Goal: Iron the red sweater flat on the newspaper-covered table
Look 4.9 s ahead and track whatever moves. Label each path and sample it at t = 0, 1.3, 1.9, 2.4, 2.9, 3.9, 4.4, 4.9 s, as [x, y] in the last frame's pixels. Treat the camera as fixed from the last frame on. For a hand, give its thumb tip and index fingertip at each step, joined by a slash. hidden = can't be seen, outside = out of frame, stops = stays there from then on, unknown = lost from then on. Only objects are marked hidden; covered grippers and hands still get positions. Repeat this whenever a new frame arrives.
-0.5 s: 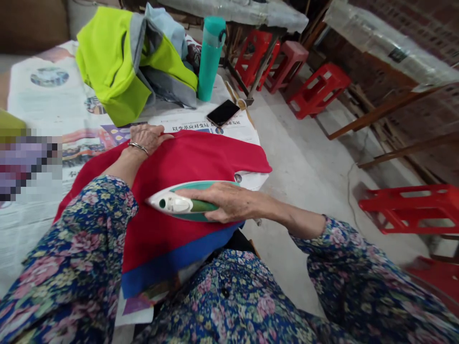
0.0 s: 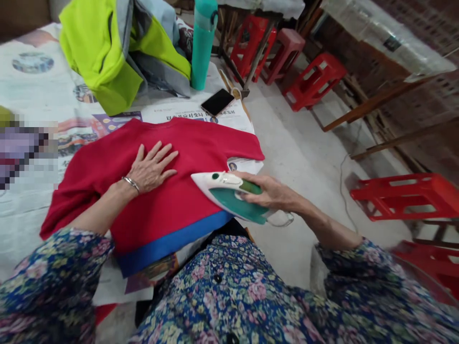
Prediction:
green and white iron: [235, 195] [217, 205] [194, 198] [156, 203] [146, 164] [170, 239] [233, 187] [211, 141]
left hand: [175, 168]/[177, 153] [203, 231]/[197, 212] [180, 241]/[179, 227] [152, 262]/[159, 251] [153, 263]/[161, 253] [142, 258]/[148, 253] [158, 236]/[152, 230] [189, 206]/[189, 187]
right hand: [241, 198]/[222, 177] [223, 202]/[205, 177] [209, 201]/[178, 187] [167, 200]/[133, 189] [139, 163]/[114, 146] [182, 237]/[147, 221] [233, 185]/[214, 165] [211, 135]/[201, 120]

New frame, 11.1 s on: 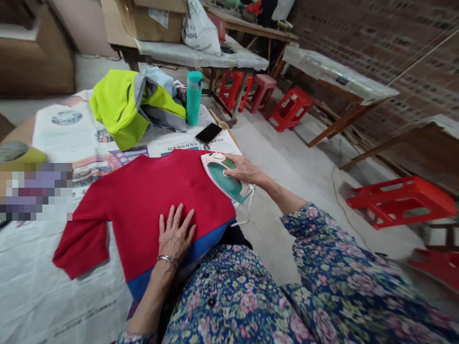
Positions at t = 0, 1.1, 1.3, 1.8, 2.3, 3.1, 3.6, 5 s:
green and white iron: [226, 177] [227, 171] [228, 170] [213, 222] [200, 221] [190, 223] [191, 224] [173, 212]
left hand: [189, 224]/[193, 211] [190, 224]/[193, 210] [190, 224]/[193, 211] [169, 173]/[165, 167] unknown

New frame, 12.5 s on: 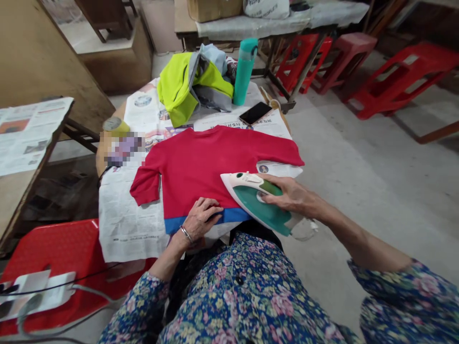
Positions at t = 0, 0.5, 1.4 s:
green and white iron: [260, 201] [275, 167] [258, 202]
left hand: [218, 214]/[223, 210] [236, 202]/[235, 193] [220, 214]/[225, 207]
right hand: [261, 196]/[246, 176] [273, 158]/[266, 149] [258, 198]/[241, 182]

